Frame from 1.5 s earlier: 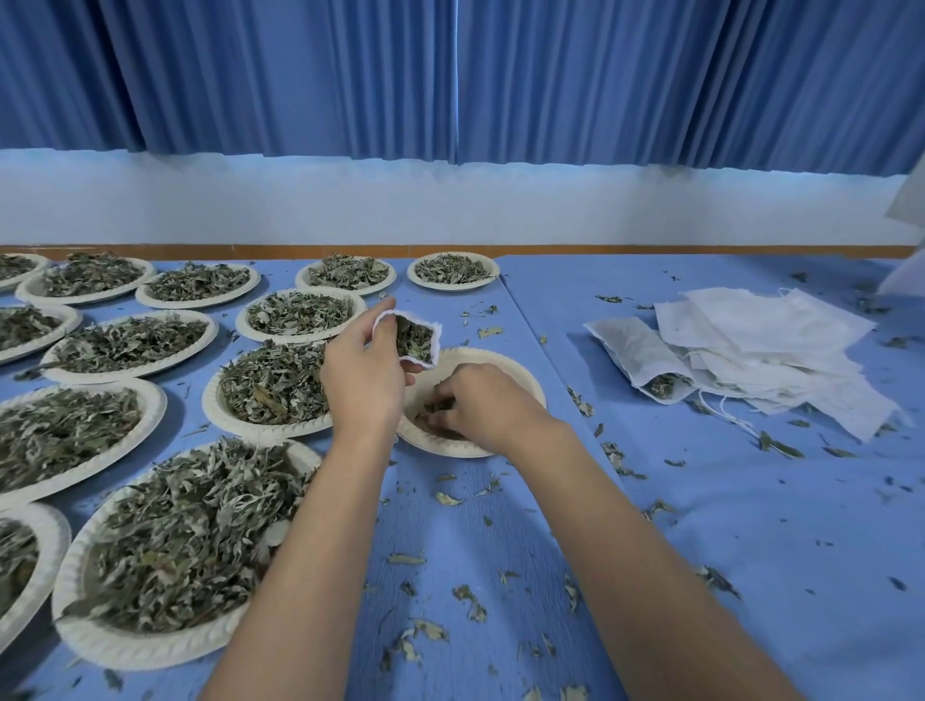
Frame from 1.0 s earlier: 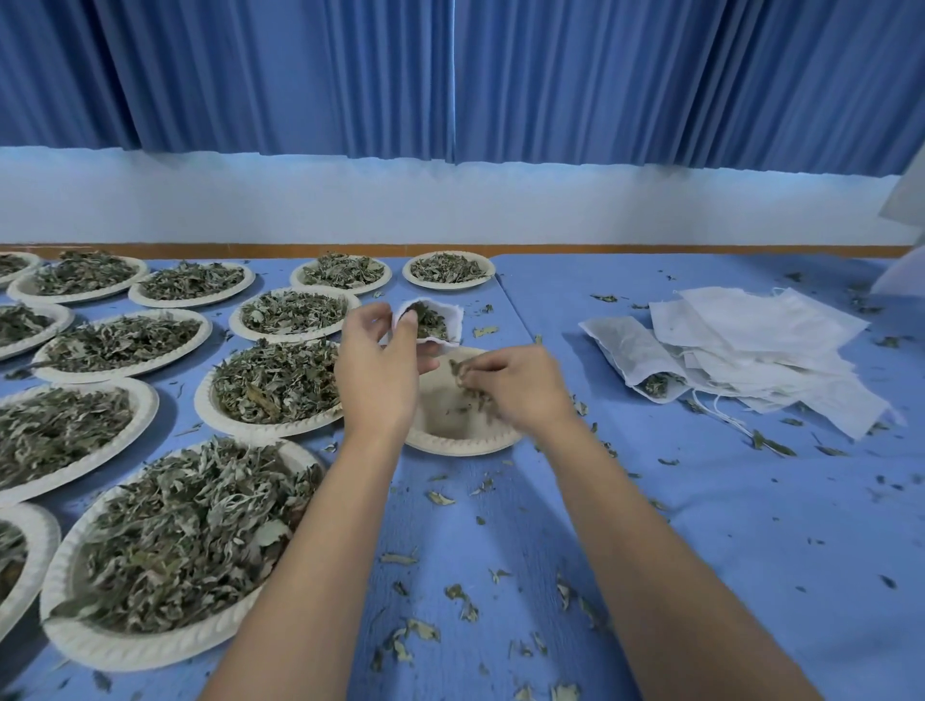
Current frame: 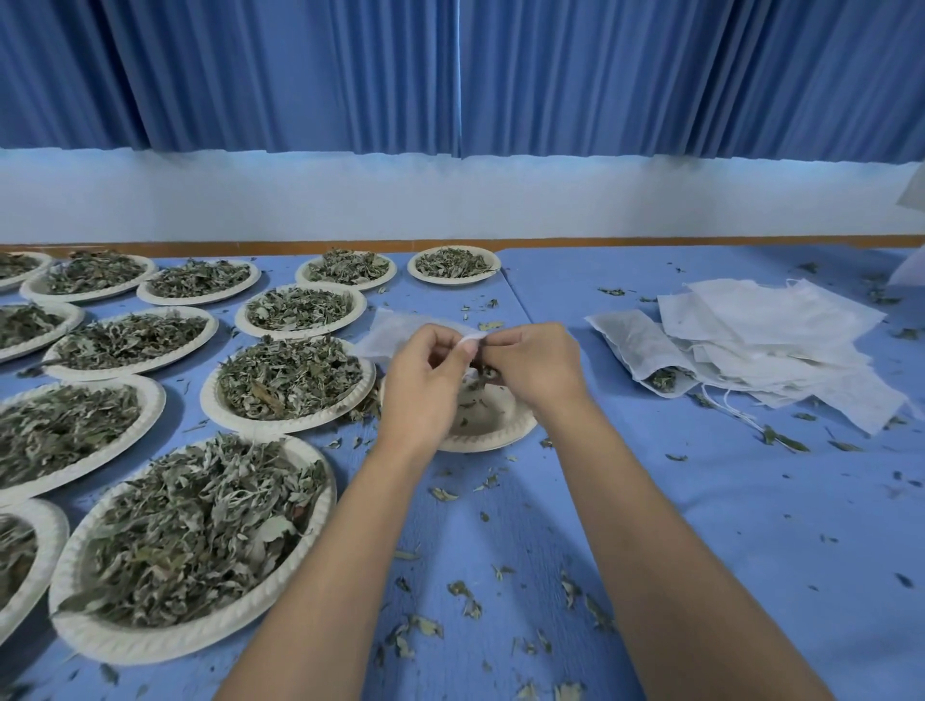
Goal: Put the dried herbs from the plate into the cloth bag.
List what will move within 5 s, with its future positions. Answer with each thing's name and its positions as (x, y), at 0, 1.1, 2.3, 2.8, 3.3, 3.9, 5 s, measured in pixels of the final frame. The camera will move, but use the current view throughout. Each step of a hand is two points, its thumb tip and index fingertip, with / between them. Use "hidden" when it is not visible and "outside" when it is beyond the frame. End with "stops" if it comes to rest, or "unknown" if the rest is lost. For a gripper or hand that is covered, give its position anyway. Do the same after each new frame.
white cloth drawstring bag: (405, 335) (381, 347) (440, 327) (431, 328) (415, 331) (407, 326) (461, 339)
left hand: (472, 337)/(473, 352) (442, 366)/(436, 360) (432, 334)/(420, 332) (441, 339)/(429, 333) (432, 338)/(441, 300) (429, 343)/(464, 335) (441, 360)/(473, 337)
right hand: (480, 348)/(474, 359) (472, 370)/(448, 356) (472, 401)/(451, 405) (458, 335)/(453, 329) (456, 331)/(441, 319) (438, 344)/(467, 300) (464, 347)/(472, 330)

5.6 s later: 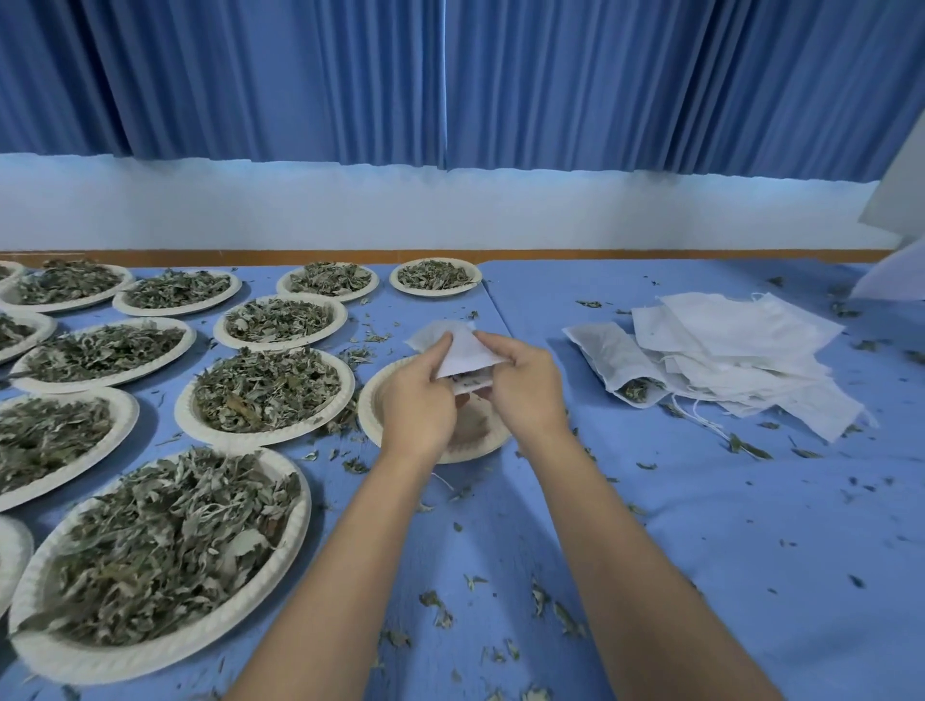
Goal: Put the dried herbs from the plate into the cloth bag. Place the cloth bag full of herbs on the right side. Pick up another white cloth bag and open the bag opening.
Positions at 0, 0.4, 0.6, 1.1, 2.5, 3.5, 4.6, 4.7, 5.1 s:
white cloth drawstring bag: (457, 351) (556, 335) (563, 337) (590, 351) stops
white cloth drawstring bag: (737, 327) (737, 327) (737, 327) (737, 323) (442, 361) (428, 336) (417, 362) stops
left hand: (443, 382)/(448, 332) (554, 370)/(565, 337) (574, 369)/(567, 331) (576, 368)/(596, 325) (386, 331)/(387, 342) (406, 349)/(416, 347) (384, 366)/(378, 359) (393, 370)/(388, 359) (403, 369)/(400, 356)
right hand: (500, 377)/(472, 337) (596, 358)/(578, 330) (594, 349)/(575, 370) (671, 324)/(660, 313) (497, 340)/(488, 312) (473, 324)/(454, 336) (425, 362)/(432, 346) (445, 365)/(444, 357) (457, 367)/(455, 367)

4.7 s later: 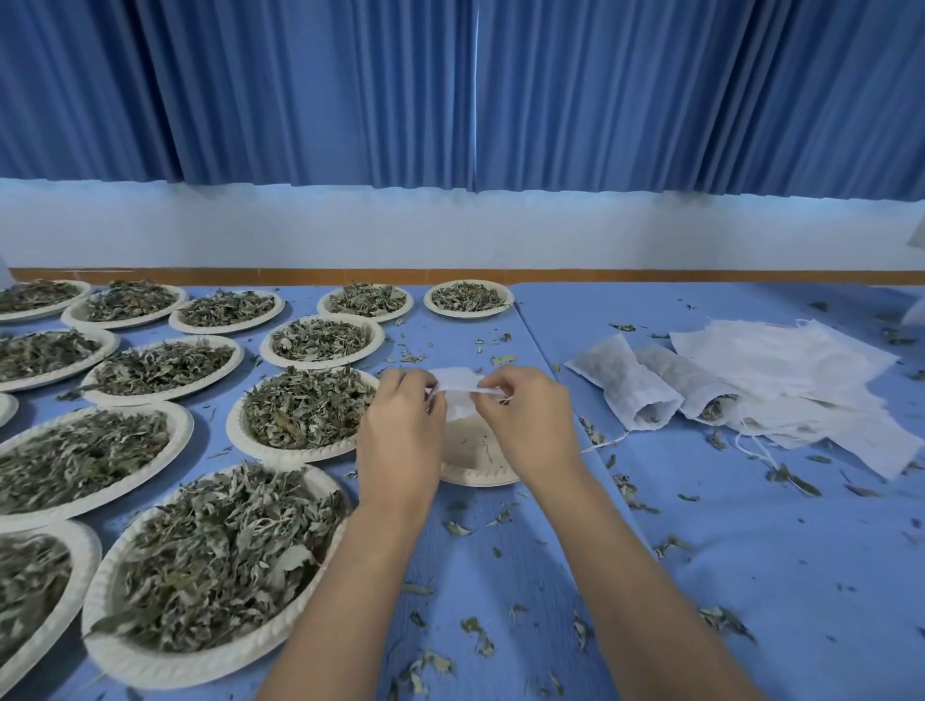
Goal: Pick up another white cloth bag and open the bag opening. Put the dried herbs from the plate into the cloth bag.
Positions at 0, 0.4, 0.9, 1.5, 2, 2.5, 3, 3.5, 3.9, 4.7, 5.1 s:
white cloth drawstring bag: (457, 389) (455, 386) (458, 375) (466, 357) (456, 311) (428, 291) (421, 293) (414, 307) (421, 351) (406, 343) (425, 366)
paper plate of dried herbs: (468, 298) (468, 298) (468, 298) (468, 298) (468, 298) (471, 296) (481, 327) (480, 378) (481, 428) stops
left hand: (432, 392)/(427, 382) (442, 391)/(439, 379) (447, 382)/(445, 389) (456, 393)/(453, 391) (417, 326)/(425, 338) (411, 315)/(413, 320) (405, 323)/(400, 322) (383, 338)/(388, 335) (393, 395)/(408, 390) (417, 349)/(423, 389) (414, 367)/(374, 317)
right hand: (482, 389)/(480, 380) (494, 390)/(491, 391) (482, 385)/(487, 389) (475, 392)/(484, 389) (476, 328)/(471, 334) (479, 303)/(475, 300) (511, 339)/(527, 336) (538, 381)/(537, 377) (548, 393)/(552, 417) (451, 359)/(420, 329) (452, 355)/(456, 325)

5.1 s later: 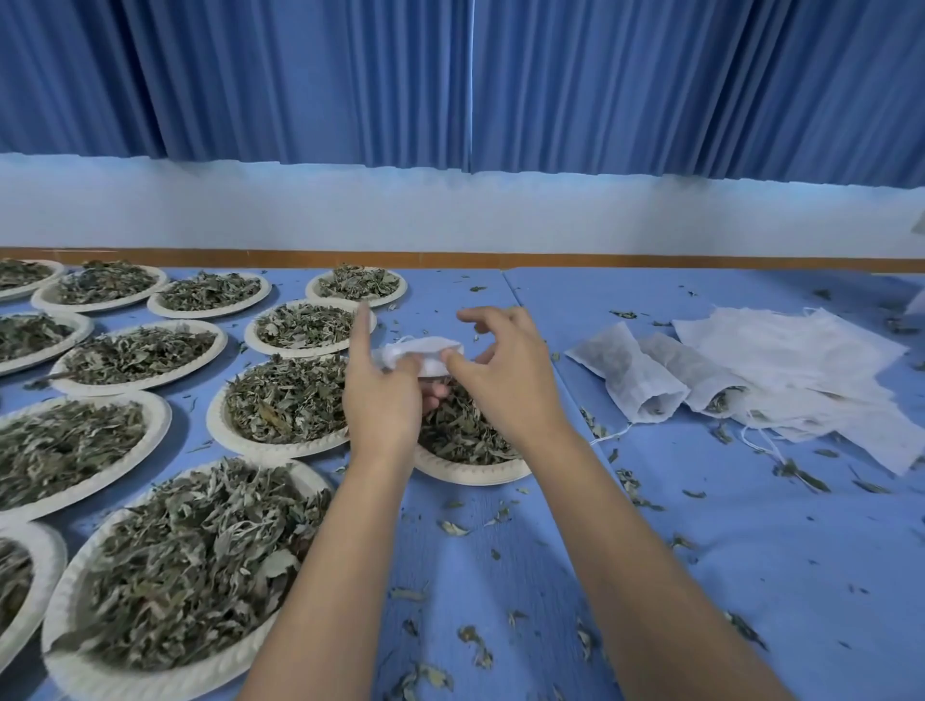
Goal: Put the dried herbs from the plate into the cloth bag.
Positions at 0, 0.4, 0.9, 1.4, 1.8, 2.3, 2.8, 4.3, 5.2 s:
white cloth drawstring bag: (419, 356) (433, 360) (429, 354) (428, 353) (435, 356) (438, 358) (451, 371) (463, 337) (435, 341)
bunch of dried herbs: hidden hidden (471, 403) (471, 406) (470, 404) (478, 408) (495, 390) (501, 383) (475, 380)
left hand: (408, 357)/(364, 302) (422, 362)/(408, 331) (403, 337)/(417, 356) (402, 343)/(419, 374) (409, 346)/(425, 360) (410, 349)/(426, 363) (429, 360)/(435, 383) (534, 408)/(498, 370) (477, 377)/(458, 363)
right hand: (449, 345)/(453, 312) (467, 338)/(455, 333) (445, 416)/(452, 370) (483, 406)/(462, 396) (477, 398)/(465, 387) (484, 428)/(471, 397) (496, 383)/(490, 360) (503, 370)/(505, 352) (497, 356)/(465, 360)

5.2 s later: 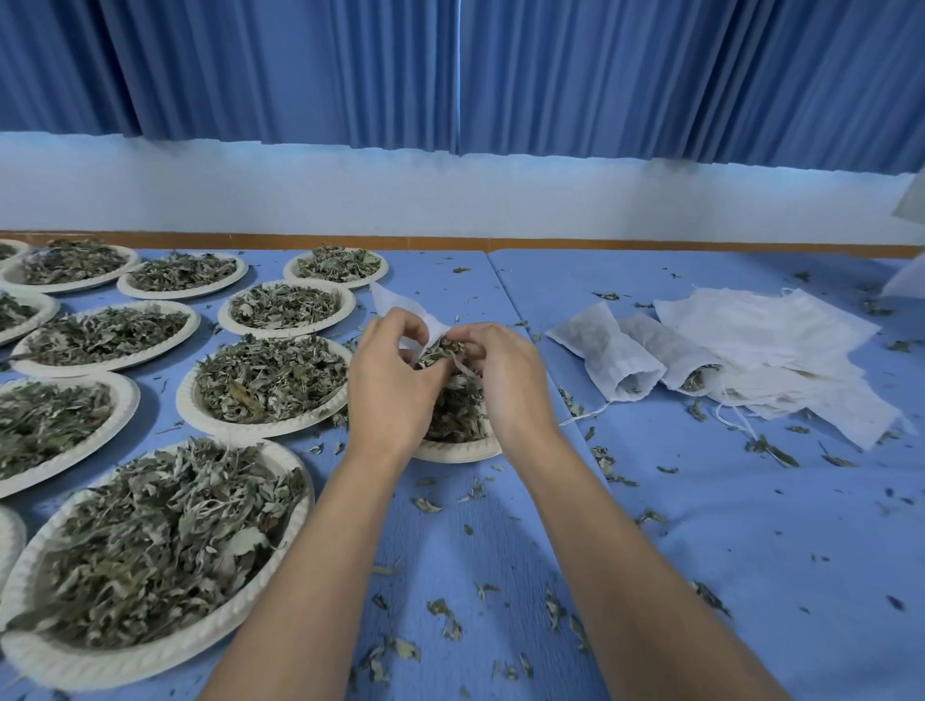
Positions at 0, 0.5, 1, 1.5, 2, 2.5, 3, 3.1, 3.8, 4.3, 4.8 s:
white cloth drawstring bag: (409, 318) (427, 313) (436, 318) (458, 318) (469, 329) (446, 323) (439, 324) (442, 329) (425, 332) stops
bunch of dried herbs: (448, 357) (443, 366) (449, 363) (437, 339) (458, 349) (449, 343) (438, 348) (442, 348) (440, 356) (445, 347) (434, 347)
left hand: (453, 355)/(432, 341) (444, 363)/(432, 345) (451, 356)/(442, 334) (405, 339)/(413, 327) (453, 366)/(467, 319) (425, 347)/(430, 342) (417, 348)/(420, 336) (430, 340)/(434, 334) (412, 349)/(417, 337) (451, 340)/(440, 319) (428, 344)/(422, 321)
right hand: (472, 334)/(439, 337) (476, 351)/(462, 327) (476, 347)/(469, 345) (457, 345)/(450, 346) (488, 341)/(477, 342) (468, 343)/(466, 344) (459, 348)/(448, 349) (466, 350)/(456, 349) (461, 342)/(452, 343) stops

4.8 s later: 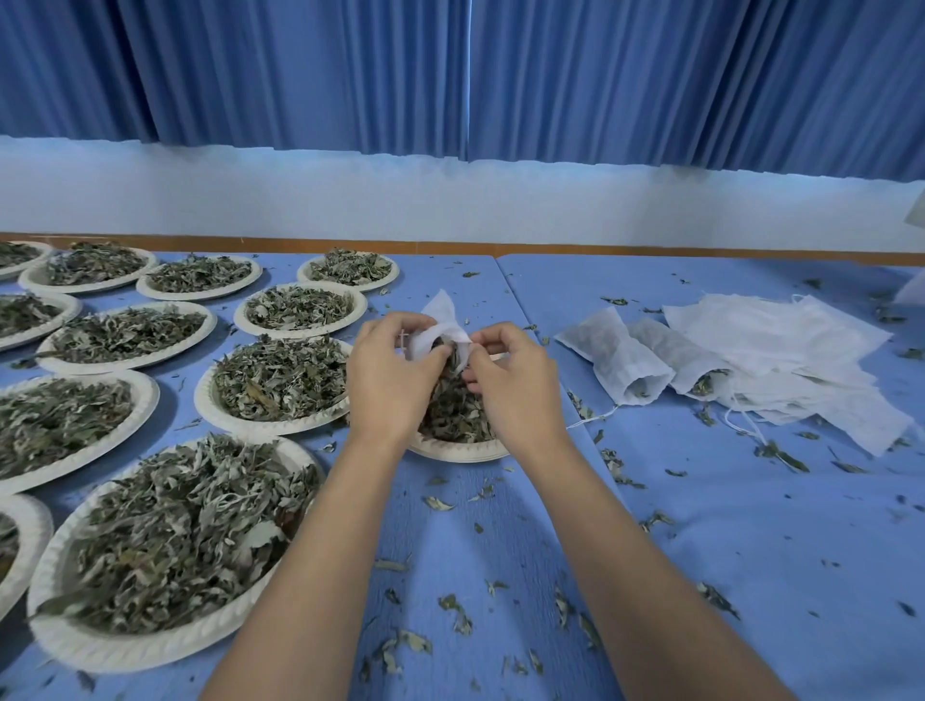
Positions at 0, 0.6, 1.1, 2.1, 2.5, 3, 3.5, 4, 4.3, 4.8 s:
white cloth drawstring bag: (441, 328) (441, 319) (432, 308) (430, 320) (432, 323) (477, 353) (409, 335) (409, 339) (403, 332) (406, 319)
bunch of dried herbs: (445, 348) (446, 339) (439, 333) (434, 329) (433, 327) (420, 331) (408, 335) (409, 339) (402, 329) (406, 315)
left hand: (439, 346)/(434, 323) (430, 332)/(420, 306) (415, 321)/(407, 296) (446, 337)/(458, 316) (403, 317)/(410, 305) (461, 338)/(486, 322) (381, 308)/(390, 285) (376, 310)/(385, 292) (366, 306)/(370, 285) (372, 296)/(365, 282)
right hand: (471, 343)/(466, 343) (436, 360)/(453, 359) (450, 345)/(457, 341) (468, 347)/(442, 329) (470, 336)/(450, 313) (471, 340)/(478, 338) (428, 406)/(429, 344) (442, 408)/(428, 384) (455, 390)/(441, 373) (463, 370)/(461, 361)

